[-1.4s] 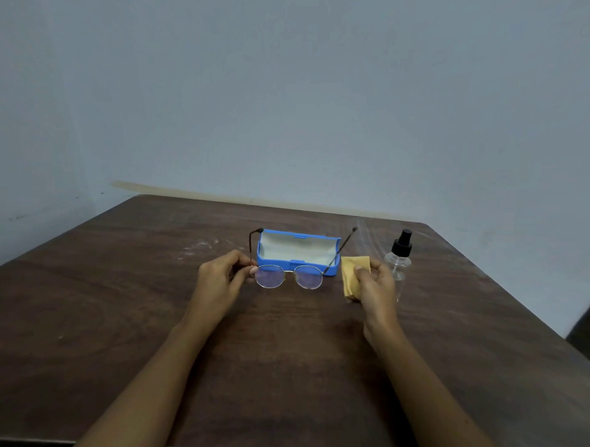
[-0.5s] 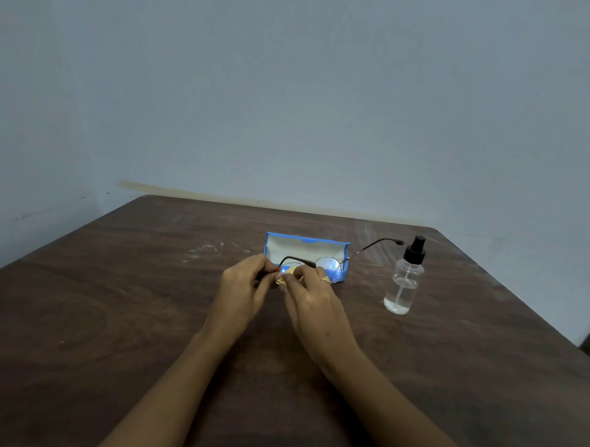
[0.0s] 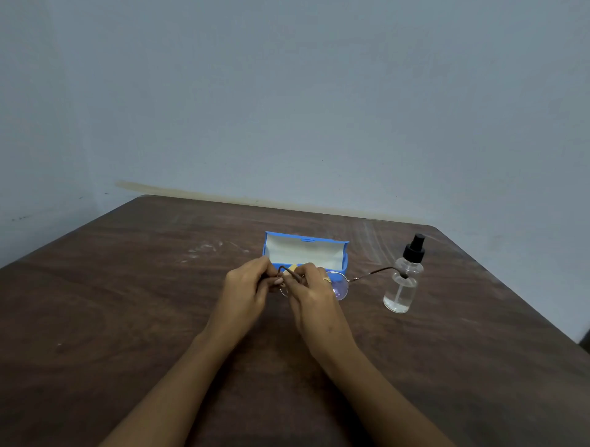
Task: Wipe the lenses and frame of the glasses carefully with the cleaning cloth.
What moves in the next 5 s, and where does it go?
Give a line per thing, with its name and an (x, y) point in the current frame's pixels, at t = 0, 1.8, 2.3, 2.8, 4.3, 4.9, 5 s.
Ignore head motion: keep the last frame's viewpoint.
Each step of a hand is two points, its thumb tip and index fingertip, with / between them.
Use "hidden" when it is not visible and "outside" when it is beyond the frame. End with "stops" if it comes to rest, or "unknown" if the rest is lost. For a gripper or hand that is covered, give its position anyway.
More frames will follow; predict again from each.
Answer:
wire-frame glasses: (317, 277) (315, 278) (312, 275) (300, 267) (301, 273) (294, 273) (294, 272)
yellow cleaning cloth: (295, 271) hidden (288, 276) (317, 278) (328, 274) (317, 277) (312, 277)
left hand: (266, 279)/(272, 284) (262, 279)/(272, 283) (261, 276)/(268, 279) (246, 268)/(255, 275) (243, 277)/(261, 278) (245, 271)/(249, 275) (245, 270)/(248, 274)

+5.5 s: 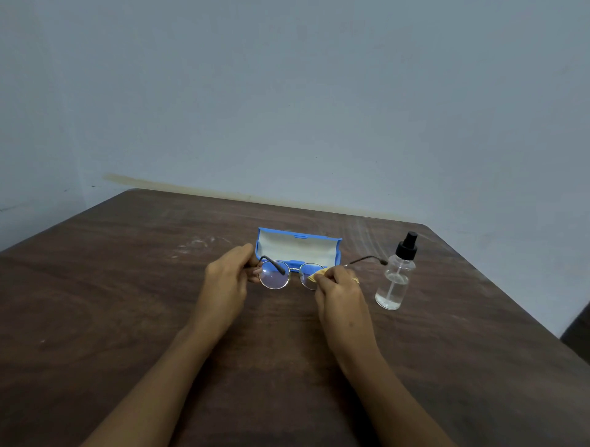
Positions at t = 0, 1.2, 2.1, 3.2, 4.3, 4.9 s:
wire-frame glasses: (295, 271) (290, 252) (290, 240) (297, 249) (299, 253) (303, 254)
yellow cleaning cloth: (318, 275) (336, 278) (304, 261) (276, 264) (283, 265) (278, 264)
left hand: (236, 273)/(249, 274) (248, 253)/(248, 256) (251, 262)/(256, 261) (256, 265)/(262, 264) (258, 264)/(262, 265) (264, 270)/(265, 270)
right hand: (317, 289)/(314, 290) (343, 262)/(339, 249) (313, 263)/(308, 247) (283, 280)/(276, 265) (294, 274)/(286, 263) (287, 271)/(278, 258)

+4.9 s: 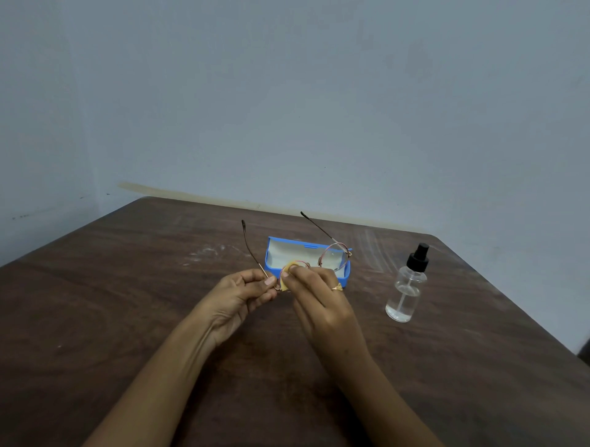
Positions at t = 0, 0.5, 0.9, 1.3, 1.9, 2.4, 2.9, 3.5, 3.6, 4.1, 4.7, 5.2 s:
wire-frame glasses: (314, 265) (311, 264) (317, 269) (309, 264) (314, 270) (313, 269) (314, 274) (310, 268) (309, 266) (313, 268) (315, 276) (317, 277)
yellow cleaning cloth: (289, 274) (297, 276) (295, 273) (285, 282) (345, 256) (322, 267) (345, 262) (320, 271) (321, 271) (341, 265) (342, 281) (338, 266)
left hand: (275, 280)/(276, 280) (271, 277)/(275, 277) (277, 282)/(279, 282) (269, 277)/(274, 277) (273, 281)/(278, 280) (280, 281)/(275, 281) (273, 283)/(276, 283) (272, 292)/(272, 280) (275, 289)/(269, 279) (275, 294)/(275, 283) (274, 285)/(275, 283) (277, 286)/(275, 284)
right hand: (299, 281)/(290, 268) (306, 286)/(299, 275) (302, 284)/(294, 270) (293, 291)/(284, 280) (351, 270)/(349, 249) (331, 281)/(325, 267) (352, 273)/(346, 259) (330, 283)/(324, 268) (332, 283)/(325, 268) (350, 276)/(344, 262) (352, 272)/(347, 257) (344, 274)/(341, 256)

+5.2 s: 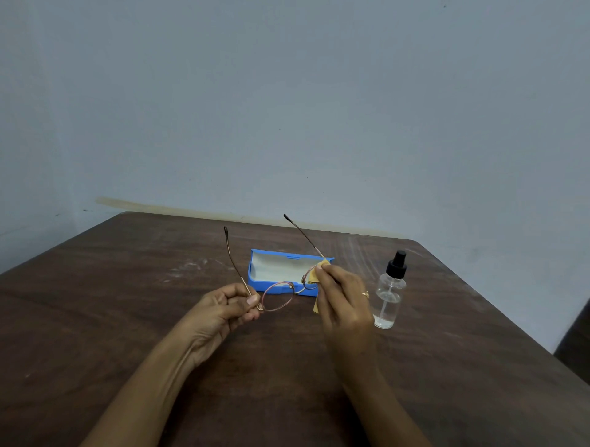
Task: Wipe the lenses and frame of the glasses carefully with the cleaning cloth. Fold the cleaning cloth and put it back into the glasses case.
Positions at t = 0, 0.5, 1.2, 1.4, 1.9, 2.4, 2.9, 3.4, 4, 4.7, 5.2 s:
wire-frame glasses: (299, 288) (292, 281) (290, 281) (291, 285) (287, 288) (289, 292) (293, 303) (294, 306) (289, 301) (294, 306) (296, 308)
yellow cleaning cloth: (318, 277) (299, 281) (314, 280) (320, 278) (332, 295) (350, 311) (363, 335) (365, 344) (378, 352) (393, 362) (393, 362)
left hand: (259, 300)/(257, 297) (256, 305)/(253, 295) (250, 299)/(256, 296) (252, 299)/(254, 295) (247, 296)/(246, 293) (248, 297)/(251, 294) (251, 299)/(258, 297) (252, 300)/(260, 298) (242, 293)/(251, 294) (249, 294)/(260, 297) (248, 293)/(260, 280)
right hand: (325, 284)/(321, 267) (310, 287)/(302, 275) (323, 289)/(317, 274) (331, 284)/(326, 268) (342, 280)/(337, 274) (348, 296)/(347, 292) (366, 318)/(369, 308) (374, 326)/(379, 311) (336, 286)/(334, 270) (336, 296)/(324, 280) (330, 300)/(320, 296)

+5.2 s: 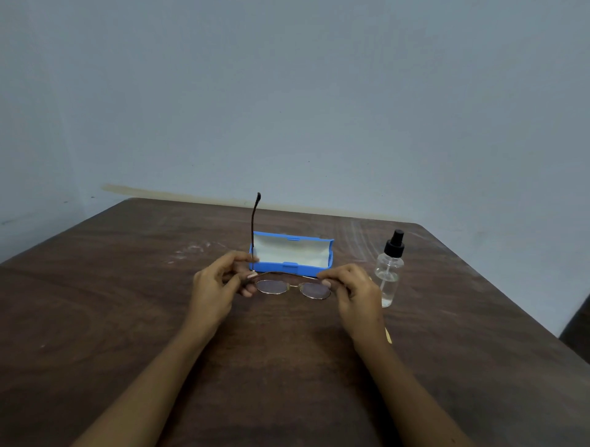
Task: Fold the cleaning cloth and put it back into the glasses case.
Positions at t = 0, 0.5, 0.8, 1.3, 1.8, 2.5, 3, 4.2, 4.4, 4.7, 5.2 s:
wire-frame glasses: (294, 286) (289, 286) (284, 284) (286, 283) (289, 281) (290, 278) (290, 278) (287, 298) stops
left hand: (247, 271)/(258, 259) (243, 269)/(258, 252) (230, 276)/(250, 245) (241, 274)/(257, 255) (246, 272)/(255, 268) (254, 277)/(254, 273) (254, 284)/(254, 270) (250, 305)/(252, 279) (252, 303)/(253, 280) (255, 300)/(252, 277) (246, 269)/(252, 264)
right hand: (327, 279)/(318, 274) (322, 283)/(316, 280) (321, 284)/(316, 279) (324, 282)/(323, 273) (327, 280)/(325, 270) (328, 276)/(325, 275) (325, 282)/(331, 274) (322, 302)/(323, 283) (321, 301)/(322, 283) (326, 297)/(322, 283) (337, 286)/(327, 278)

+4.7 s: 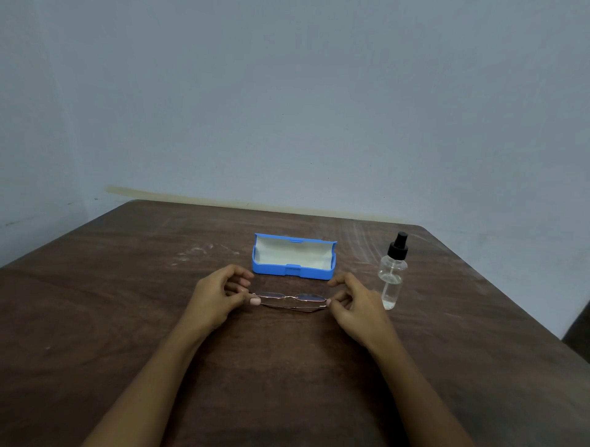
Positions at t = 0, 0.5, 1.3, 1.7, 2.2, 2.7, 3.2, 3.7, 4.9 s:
yellow cleaning cloth: hidden hidden (379, 329) (378, 327) (381, 327) (376, 305) (364, 291) (346, 284) (293, 255)
left hand: (259, 301)/(256, 279) (250, 271)/(256, 266) (386, 330)/(378, 312) (385, 342)/(373, 327) (379, 304)/(375, 307) (364, 266)/(370, 278) (345, 259)/(334, 260) (307, 253)/(310, 256) (258, 238)/(251, 240)
right hand: (330, 299)/(326, 285) (341, 288)/(331, 279) (397, 312)/(387, 306) (391, 310)/(383, 305) (396, 303)/(383, 298) (364, 319)/(373, 298) (385, 300)/(388, 301) (375, 302)/(379, 282) (326, 250)/(335, 244)

